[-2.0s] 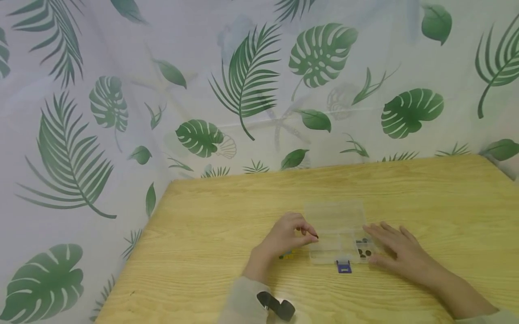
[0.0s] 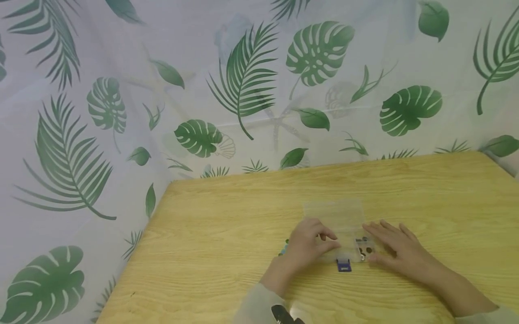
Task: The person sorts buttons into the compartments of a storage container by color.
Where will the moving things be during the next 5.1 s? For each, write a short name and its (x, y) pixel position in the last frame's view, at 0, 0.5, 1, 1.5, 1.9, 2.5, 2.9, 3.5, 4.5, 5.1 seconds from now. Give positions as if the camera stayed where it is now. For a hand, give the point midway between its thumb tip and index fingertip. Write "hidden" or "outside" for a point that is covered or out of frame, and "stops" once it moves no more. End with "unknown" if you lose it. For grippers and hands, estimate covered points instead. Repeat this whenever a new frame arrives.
green button: (280, 255) (280, 255) (280, 255) (280, 255) (280, 255) (289, 257) (289, 256) (289, 257) (291, 244) (318, 235)
left hand: (339, 236) (312, 233) (286, 239) (283, 246) (287, 249) (289, 249) (296, 250) (295, 252) (297, 240) (322, 231)

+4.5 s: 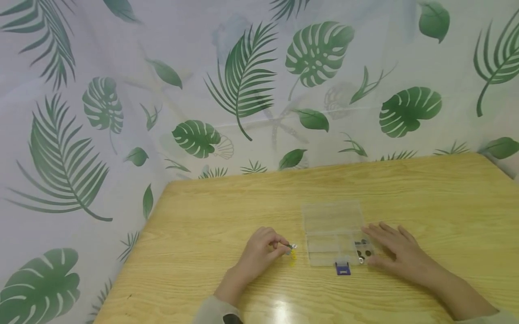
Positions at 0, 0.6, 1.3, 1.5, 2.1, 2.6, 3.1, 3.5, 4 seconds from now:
green button: (289, 247) (317, 237) (324, 245) stops
left hand: (295, 242) (321, 233) (319, 228) (311, 227) (289, 234) (291, 246) (290, 246) (290, 247) (291, 242)

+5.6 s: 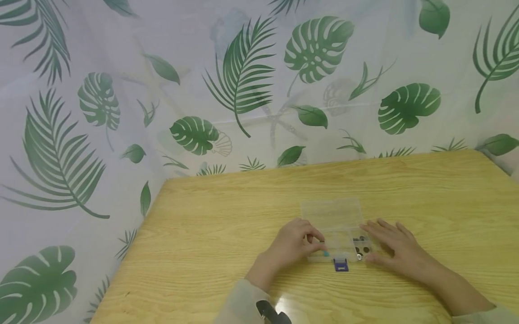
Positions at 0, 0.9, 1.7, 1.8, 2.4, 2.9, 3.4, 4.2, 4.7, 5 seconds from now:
left hand: (326, 237) (291, 230) (292, 240) (292, 240) (290, 240) (289, 241) (289, 242) (289, 241) (288, 241) (287, 238)

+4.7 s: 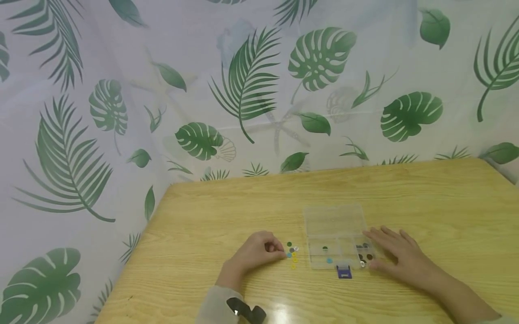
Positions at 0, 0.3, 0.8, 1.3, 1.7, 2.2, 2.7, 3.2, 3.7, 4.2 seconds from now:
light blue button: (286, 254) (285, 251) (297, 250) (320, 250) (326, 252) (325, 262) stops
left hand: (291, 246) (290, 243) (301, 244) (320, 243) (327, 244) (315, 236) (299, 230) (297, 235) stops

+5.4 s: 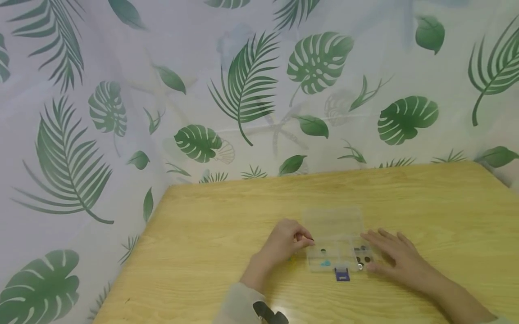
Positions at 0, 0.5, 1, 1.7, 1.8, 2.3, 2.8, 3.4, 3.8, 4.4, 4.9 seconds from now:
light blue button: (287, 257) (287, 257) (287, 257) (287, 257) (288, 256) (288, 256) (288, 254) (302, 249) (319, 255) (319, 261) (319, 261)
left hand: (317, 235) (323, 237) (312, 232) (295, 240) (295, 243) (295, 249) (294, 246) (305, 242) (321, 245) (318, 243) (301, 238)

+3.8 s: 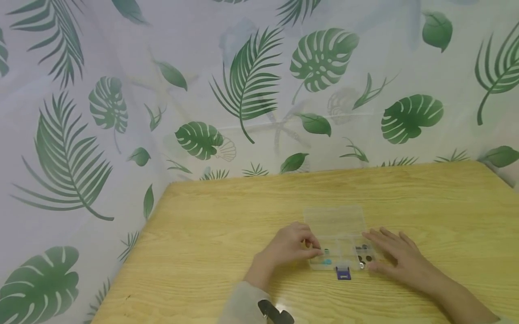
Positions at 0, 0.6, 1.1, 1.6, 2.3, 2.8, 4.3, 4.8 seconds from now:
shiny white button: (296, 249) (296, 249) (296, 249) (296, 249) (296, 248) (296, 246) (348, 252) (347, 258)
left hand: (322, 244) (319, 242) (302, 236) (301, 239) (301, 236) (301, 236) (348, 245) (320, 238)

